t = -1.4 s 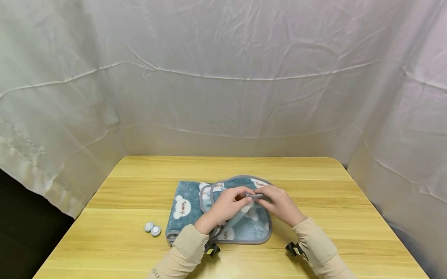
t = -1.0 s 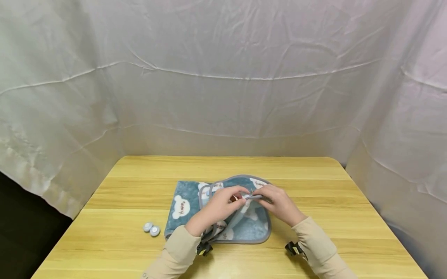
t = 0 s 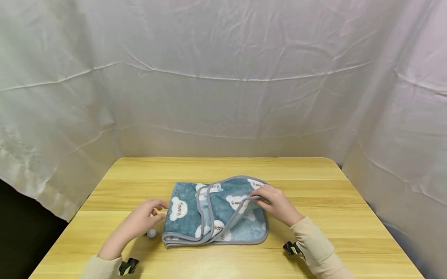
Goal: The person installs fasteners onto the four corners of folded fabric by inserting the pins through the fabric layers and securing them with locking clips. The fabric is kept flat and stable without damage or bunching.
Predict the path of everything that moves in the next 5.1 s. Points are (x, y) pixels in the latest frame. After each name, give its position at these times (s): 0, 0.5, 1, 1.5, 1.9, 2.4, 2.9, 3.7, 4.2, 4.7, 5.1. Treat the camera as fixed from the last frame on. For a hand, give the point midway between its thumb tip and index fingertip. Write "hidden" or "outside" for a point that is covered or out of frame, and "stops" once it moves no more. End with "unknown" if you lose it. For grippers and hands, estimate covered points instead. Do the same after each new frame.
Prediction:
round pale blue locking clip: (145, 228) (145, 228) (146, 226) (149, 216) (159, 204) (179, 190) (202, 179) (234, 177) (244, 183) (248, 185) (248, 188)
left hand: (169, 212) (149, 230) (150, 228) (153, 217) (162, 206) (181, 189) (206, 178) (237, 175) (245, 180) (249, 183) (249, 185)

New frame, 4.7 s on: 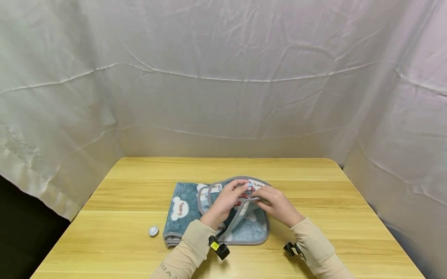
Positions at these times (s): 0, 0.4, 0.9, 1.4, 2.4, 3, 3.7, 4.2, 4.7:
round pale blue locking clip: (249, 186) (250, 188) (249, 190) (251, 191) (252, 193) (251, 196) hidden hidden hidden
left hand: (250, 184) (250, 185) (249, 187) (250, 190) (244, 197) (253, 205) (229, 187) (219, 191) (221, 190)
right hand: (254, 200) (254, 200) (255, 199) (256, 198) (256, 199) (257, 201) (293, 191) (315, 204) (326, 237)

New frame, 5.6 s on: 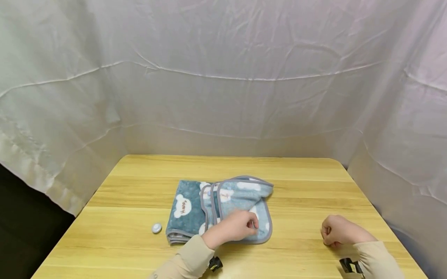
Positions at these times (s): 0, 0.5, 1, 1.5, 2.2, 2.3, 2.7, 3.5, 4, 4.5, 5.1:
small fastener pin with pale head: hidden hidden hidden hidden (261, 207) (255, 208) (250, 209) (248, 207) (248, 208) (249, 206) (249, 202)
left hand: (258, 231) (256, 244) (254, 234) (255, 213) (245, 198) (245, 197) (245, 197) (246, 197) (248, 202) (246, 206) (241, 207)
right hand: (329, 243) (327, 243) (320, 233) (300, 214) (261, 207) (256, 209) (250, 210) (249, 203) (247, 204) (250, 206) (251, 205)

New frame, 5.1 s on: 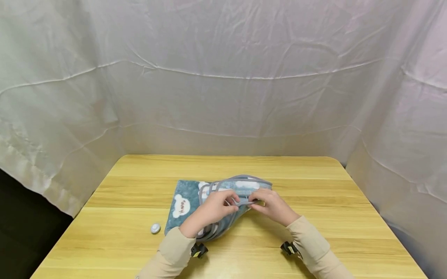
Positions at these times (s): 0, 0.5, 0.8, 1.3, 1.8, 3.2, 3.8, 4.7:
round pale blue locking clip: (155, 228) (155, 228) (155, 228) (156, 227) (158, 221) (222, 177) (240, 187) (243, 192)
left hand: (240, 206) (195, 205) (170, 215) (161, 230) (162, 223) (224, 177) (241, 187) (245, 190)

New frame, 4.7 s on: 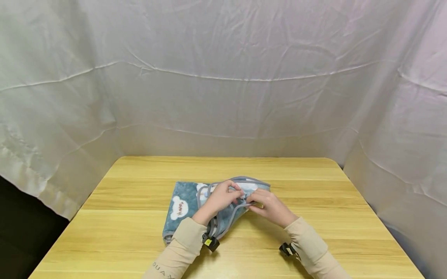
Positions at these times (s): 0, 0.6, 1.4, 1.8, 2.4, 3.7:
round pale blue locking clip: (242, 194) (243, 197) (245, 200) (251, 209) (260, 227) (256, 227)
left hand: (243, 192) (246, 195) (237, 192) (210, 185) (179, 183) (179, 188)
right hand: (248, 207) (248, 206) (250, 207) (256, 215) (265, 232) (221, 181)

